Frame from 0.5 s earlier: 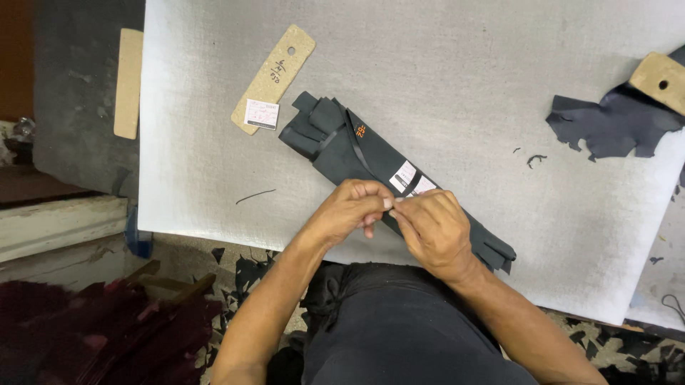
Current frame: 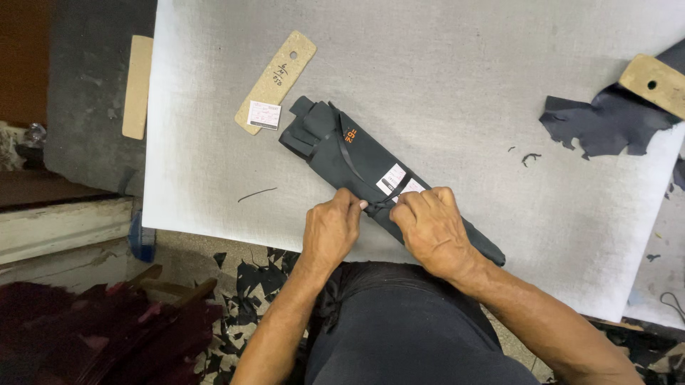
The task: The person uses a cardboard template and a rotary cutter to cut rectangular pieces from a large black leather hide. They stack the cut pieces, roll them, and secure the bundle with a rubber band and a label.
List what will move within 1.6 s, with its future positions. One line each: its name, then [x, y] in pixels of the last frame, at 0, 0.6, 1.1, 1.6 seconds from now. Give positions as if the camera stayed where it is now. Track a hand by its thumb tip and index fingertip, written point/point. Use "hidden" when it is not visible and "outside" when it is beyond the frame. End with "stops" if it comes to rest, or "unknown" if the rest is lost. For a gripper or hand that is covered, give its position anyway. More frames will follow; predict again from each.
rolled black leather bundle: [383, 182] [445, 223] outside [512, 316]
left hand: [362, 203]/[353, 210] [427, 276]/[426, 222] [481, 256]/[491, 216] [447, 246]/[450, 207]
right hand: [403, 217]/[400, 217] [420, 330]/[485, 295] outside [503, 313]/[528, 306]

